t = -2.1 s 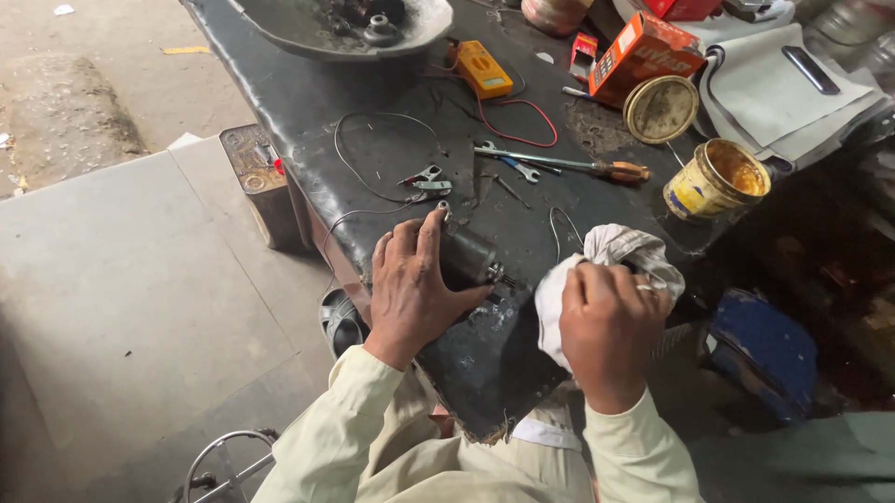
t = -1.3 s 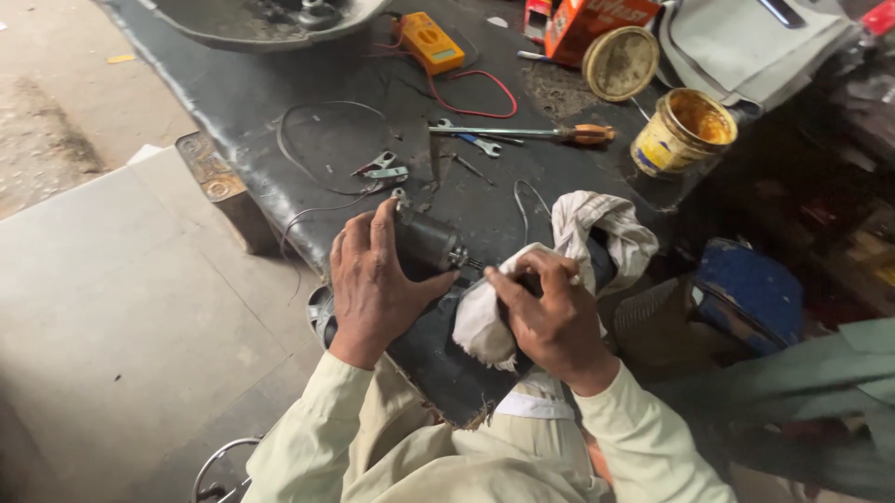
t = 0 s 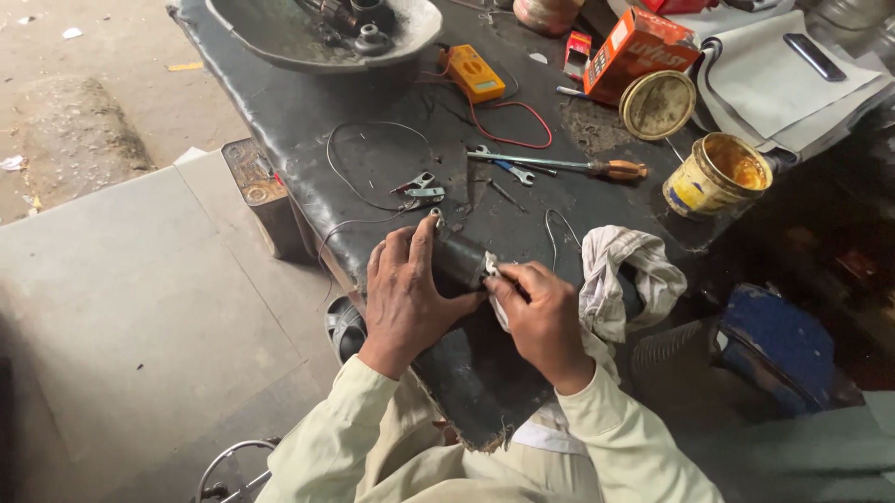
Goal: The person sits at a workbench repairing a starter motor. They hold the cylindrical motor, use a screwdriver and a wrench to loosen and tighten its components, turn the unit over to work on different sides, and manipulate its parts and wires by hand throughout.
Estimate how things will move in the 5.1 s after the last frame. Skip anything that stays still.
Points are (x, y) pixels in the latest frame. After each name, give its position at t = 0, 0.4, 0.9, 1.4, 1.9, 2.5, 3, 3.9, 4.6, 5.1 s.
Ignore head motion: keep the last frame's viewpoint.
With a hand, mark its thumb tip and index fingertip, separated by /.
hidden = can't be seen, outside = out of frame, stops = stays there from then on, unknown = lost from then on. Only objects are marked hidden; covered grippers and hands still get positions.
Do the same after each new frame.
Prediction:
cylindrical starter motor: (456, 257) (458, 258) (454, 260) (487, 240) (490, 239) (475, 259) (472, 257) (470, 260) stops
small silver wrench: hidden hidden hidden hidden hidden (555, 198) (562, 195) (549, 297) (551, 291) (533, 288)
plain white rag: (498, 300) (496, 271) (528, 287) (533, 255) (537, 275) (567, 423) stops
left hand: (476, 300)/(429, 213) (475, 301)/(431, 214) (478, 289)/(422, 211) (484, 240)/(477, 228) (500, 239)/(462, 221) (497, 293)/(447, 216) (494, 291)/(442, 211) (496, 293)/(437, 217) stops
right hand: (493, 282)/(499, 272) (500, 289)/(492, 271) (539, 259)/(532, 263) (551, 252)/(555, 240) (545, 251)/(549, 240) (574, 210)/(566, 198) (566, 199)/(570, 194) (549, 301)/(543, 278) (544, 292)/(538, 290) (518, 288)/(521, 278)

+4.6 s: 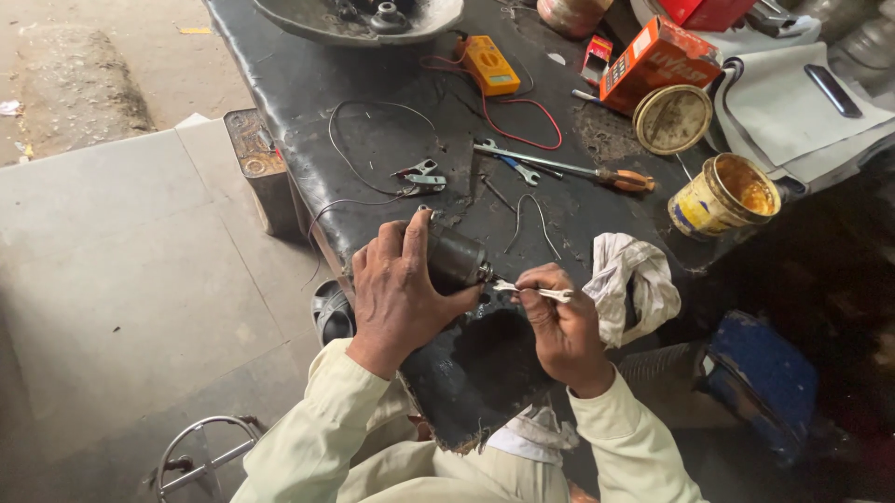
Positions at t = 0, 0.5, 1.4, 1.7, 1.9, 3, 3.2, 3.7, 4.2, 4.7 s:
small silver wrench: (533, 291) (515, 286) (535, 261) (536, 289) (526, 292) (542, 239) (524, 280) (516, 241) (525, 266) (553, 245)
right hand: (526, 292)/(520, 289) (499, 285)/(504, 274) (540, 259)/(542, 230) (535, 291)/(527, 288) (523, 293)/(514, 286) (553, 226)/(541, 234) (522, 277)/(524, 273) (531, 225)/(519, 237) (521, 261)/(516, 261) (560, 236)/(550, 242)

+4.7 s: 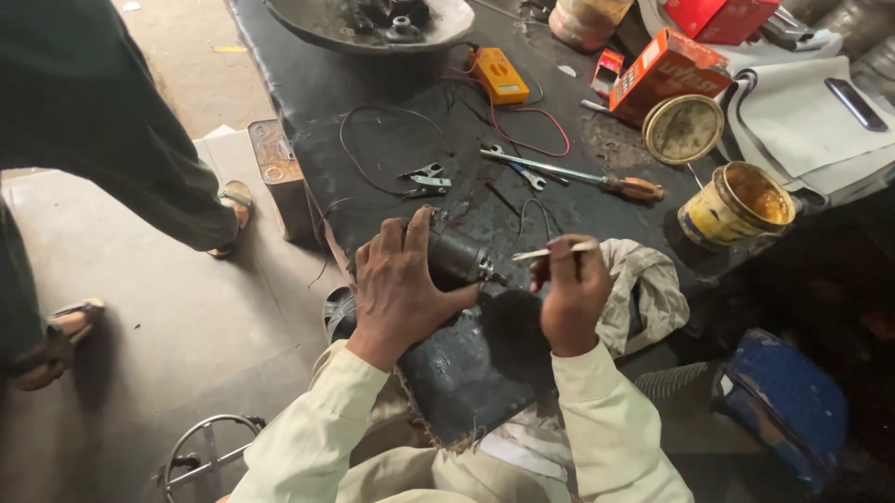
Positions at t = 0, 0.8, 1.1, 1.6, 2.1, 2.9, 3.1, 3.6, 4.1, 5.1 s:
small silver wrench: (554, 250) (503, 295) (513, 249) (529, 270) (514, 247) (514, 248) (545, 249) (507, 291) (525, 275) (489, 302)
right hand: (560, 241)/(552, 248) (490, 290)/(501, 286) (531, 233)/(521, 247) (529, 268)/(527, 267) (527, 233)/(517, 247) (527, 233)/(516, 250) (552, 242)/(542, 247) (494, 287)/(503, 284) (524, 272)/(519, 269) (488, 300)/(489, 287)

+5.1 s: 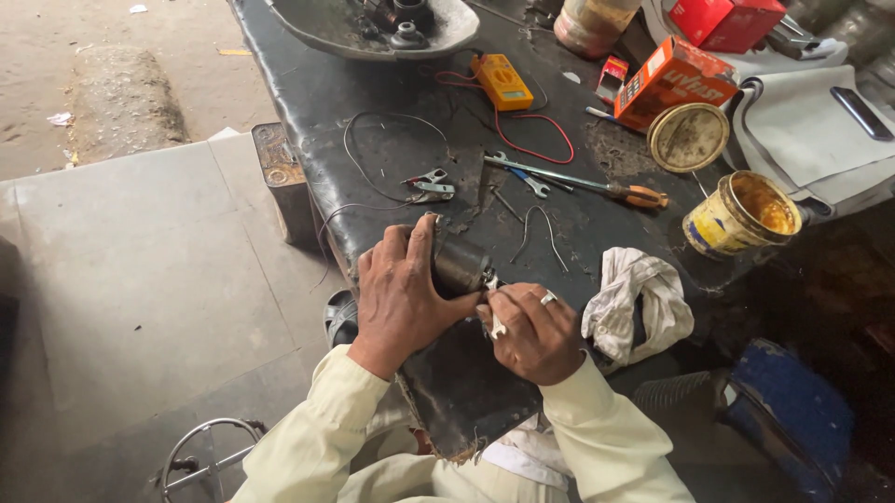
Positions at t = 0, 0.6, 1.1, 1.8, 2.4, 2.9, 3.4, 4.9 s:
cylindrical starter motor: (457, 263) (458, 263) (454, 263) (492, 283) (485, 316) (470, 314) (478, 328) (526, 288)
small silver wrench: (495, 307) (495, 315) (520, 264) (546, 285) (552, 317) (548, 326) (540, 332) hidden
left hand: (479, 299)/(427, 213) (480, 300)/(429, 216) (475, 301)/(423, 217) (497, 340)/(445, 224) (462, 373)/(457, 242) (436, 371)/(461, 250) (453, 383)/(474, 261) (484, 373)/(512, 331)
right hand: (493, 306)/(495, 293) (486, 313)/(492, 302) (535, 253)/(521, 262) (528, 270)/(521, 265) (526, 318)/(523, 296) (508, 340)/(521, 313) (506, 347)/(511, 327) (583, 292)/(537, 279)

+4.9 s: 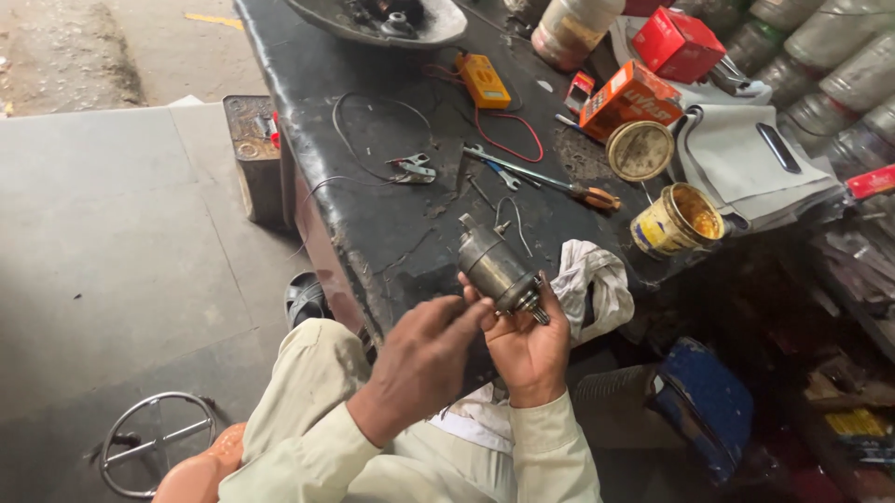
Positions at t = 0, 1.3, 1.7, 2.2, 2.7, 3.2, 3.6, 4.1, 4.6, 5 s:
cylindrical starter motor: (498, 270) (443, 306) (437, 300) (437, 268) (450, 248) (452, 251) (454, 256) (456, 257) (451, 252) (449, 252)
small silver wrench: hidden (504, 279) (519, 273) (540, 283) (498, 303) (487, 290) (492, 283) (542, 286) (487, 288) (492, 292)
left hand: (458, 341)/(487, 300) (409, 262)/(459, 276) (406, 258)/(461, 268) (397, 235)/(448, 241) (426, 225)/(438, 223) (436, 228)/(441, 224) (443, 232)/(443, 222) (444, 236)/(441, 224) (443, 245)/(427, 212) (438, 244)/(423, 215)
right hand: (548, 275)/(509, 262) (485, 325)/(477, 281) (497, 317)/(490, 279) (509, 307)/(511, 276) (511, 315)/(499, 309) (502, 300)/(497, 295) (507, 291)/(506, 283) (579, 269)/(562, 280) (480, 284)/(486, 277) (478, 285)/(483, 277)

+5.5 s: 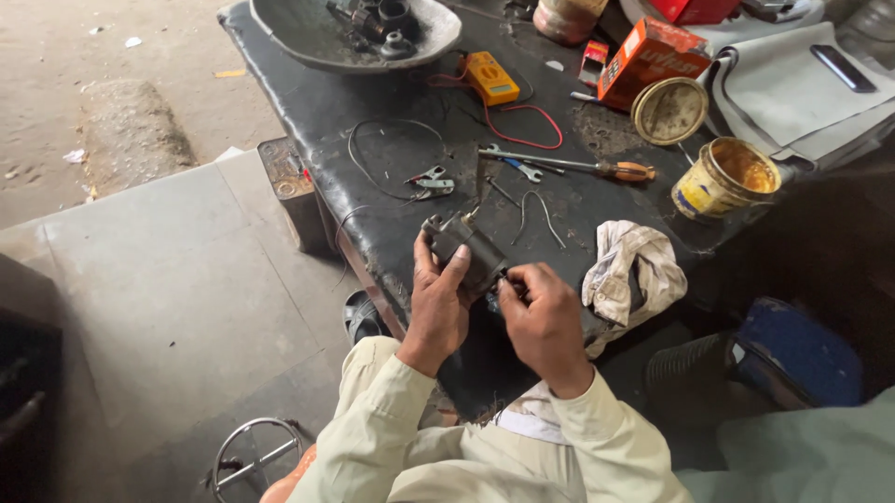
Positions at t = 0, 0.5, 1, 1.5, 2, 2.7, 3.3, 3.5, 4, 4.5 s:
small silver wrench: (515, 285) (521, 282) (519, 284) (538, 268) (556, 254) (526, 252) (562, 236) (534, 242) (504, 276) (520, 263)
left hand: (460, 251)/(441, 221) (457, 249)/(439, 220) (462, 252)/(439, 218) (454, 249)/(440, 224) (478, 259)/(452, 222) (486, 252)/(463, 219) (488, 255)/(462, 217) (491, 252)/(465, 220) (487, 255)/(441, 216) (489, 256)/(449, 215)
right hand: (502, 282)/(508, 276) (506, 281)/(512, 278) (507, 281)/(512, 275) (559, 240)/(556, 236) (551, 264)/(552, 242) (545, 249)/(544, 245) (580, 223)/(574, 214) (557, 228)/(548, 228) (503, 277)/(501, 262) (515, 264)/(520, 255)

